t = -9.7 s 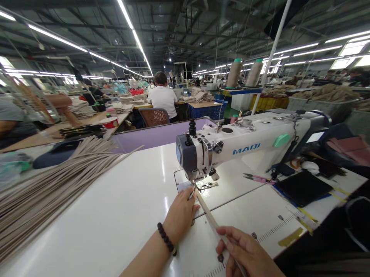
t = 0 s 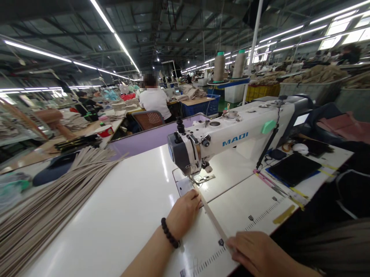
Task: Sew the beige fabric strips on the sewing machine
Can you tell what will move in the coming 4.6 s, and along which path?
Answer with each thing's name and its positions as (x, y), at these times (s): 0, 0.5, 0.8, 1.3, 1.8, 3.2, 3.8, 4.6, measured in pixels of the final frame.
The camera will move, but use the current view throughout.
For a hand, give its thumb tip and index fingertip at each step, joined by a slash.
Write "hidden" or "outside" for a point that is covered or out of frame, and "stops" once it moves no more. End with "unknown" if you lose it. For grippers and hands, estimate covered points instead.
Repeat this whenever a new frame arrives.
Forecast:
beige fabric strip: (213, 218) (205, 205) (199, 195) (195, 187) (189, 179) (156, 169) (148, 193) (146, 197)
right hand: (238, 254)/(228, 255) (219, 222)/(218, 226) (211, 204)/(210, 208) (202, 191)/(197, 191) (202, 190)/(198, 190) (200, 190)/(199, 190) (201, 189)/(199, 190) (204, 189)/(204, 194)

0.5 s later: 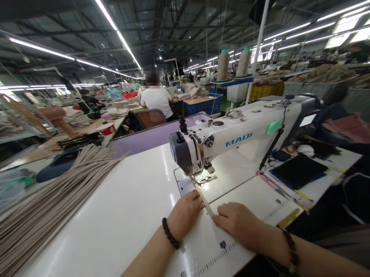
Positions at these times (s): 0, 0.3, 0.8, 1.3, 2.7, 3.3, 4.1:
beige fabric strip: (207, 206) (201, 196) (197, 187) (191, 179) (158, 169) (150, 192) (147, 196)
right hand: (221, 223)/(219, 227) (213, 205)/(211, 209) (204, 192)/(199, 191) (204, 191)/(199, 191) (202, 190)/(201, 191) (203, 190)/(201, 190) (206, 190)/(205, 194)

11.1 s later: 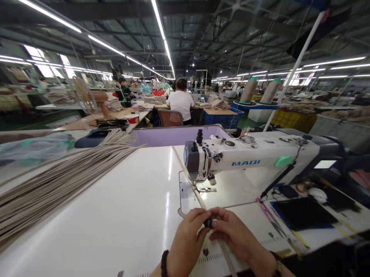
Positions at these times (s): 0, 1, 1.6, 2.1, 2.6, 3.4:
dark metal bobbin case: (208, 223) hidden hidden (201, 212) (233, 209) (223, 203)
bobbin wound with beige thread: (249, 139) (249, 139) (259, 131) (227, 218) (235, 209) (223, 200)
right hand: (209, 224)/(206, 215) (255, 137)/(251, 140) (255, 124)/(257, 130) (231, 221)/(223, 214) (241, 213)/(230, 205) (242, 214)/(232, 219)

